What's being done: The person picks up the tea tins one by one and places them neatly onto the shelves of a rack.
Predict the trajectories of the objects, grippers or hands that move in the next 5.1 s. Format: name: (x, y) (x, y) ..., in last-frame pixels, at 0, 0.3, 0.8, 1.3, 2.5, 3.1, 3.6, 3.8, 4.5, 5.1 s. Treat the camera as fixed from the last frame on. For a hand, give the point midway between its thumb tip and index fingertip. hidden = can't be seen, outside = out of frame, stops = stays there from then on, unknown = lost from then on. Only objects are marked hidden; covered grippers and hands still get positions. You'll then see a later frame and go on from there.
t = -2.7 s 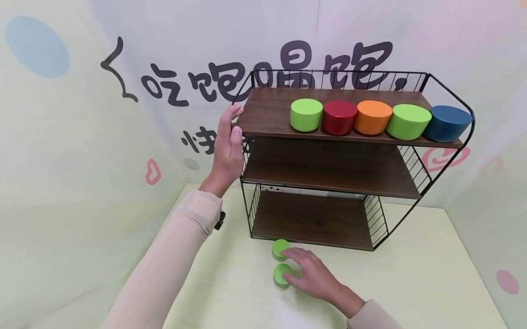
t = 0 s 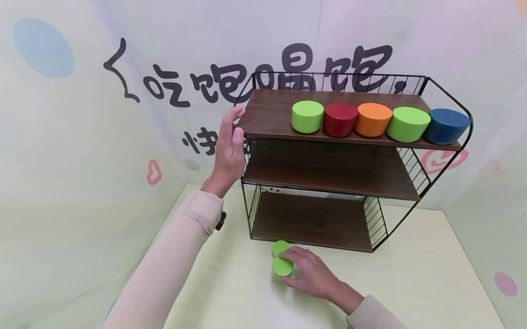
green round tea tin: (282, 266) (282, 261) (281, 252) (279, 241) (278, 182) (274, 137) (275, 112) (277, 110) (277, 116) (277, 115)
right hand: (273, 268) (272, 263) (270, 253) (270, 243) (269, 186) (264, 142) (264, 115) (265, 111) (267, 115) (270, 112)

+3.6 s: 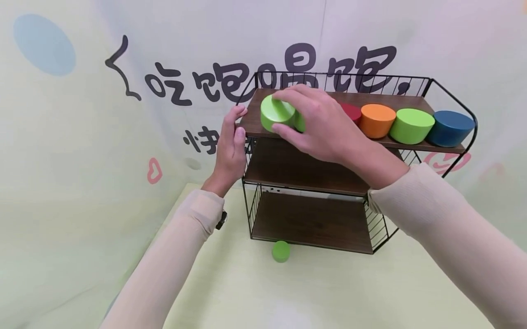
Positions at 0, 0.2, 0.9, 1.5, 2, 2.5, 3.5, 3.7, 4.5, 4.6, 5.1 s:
right hand: (266, 114) (268, 111) (270, 115) (273, 112) (277, 145) (273, 188) (272, 238) (272, 244) (274, 254) stops

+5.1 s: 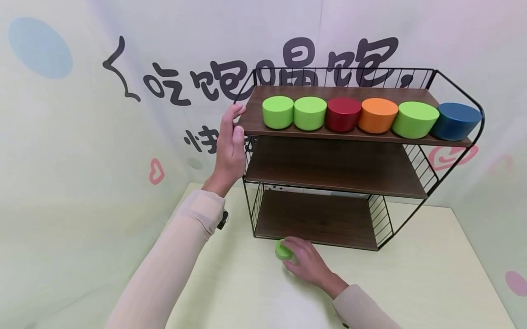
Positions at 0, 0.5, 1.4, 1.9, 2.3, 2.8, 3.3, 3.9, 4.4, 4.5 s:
green round tea tin: (284, 249) (283, 249) (281, 250) (276, 247) (272, 245) (269, 237) (266, 230) (264, 214) (257, 197) (255, 193)
right hand: (275, 253) (275, 251) (273, 250) (269, 248) (264, 246) (262, 238) (259, 231) (258, 214) (251, 197) (250, 192)

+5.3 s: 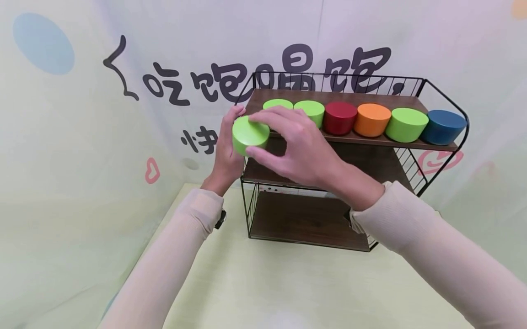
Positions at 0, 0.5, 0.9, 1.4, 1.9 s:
green round tea tin: (250, 135) (250, 107) (249, 101) stops
right hand: (242, 136) (241, 108) (240, 99) stops

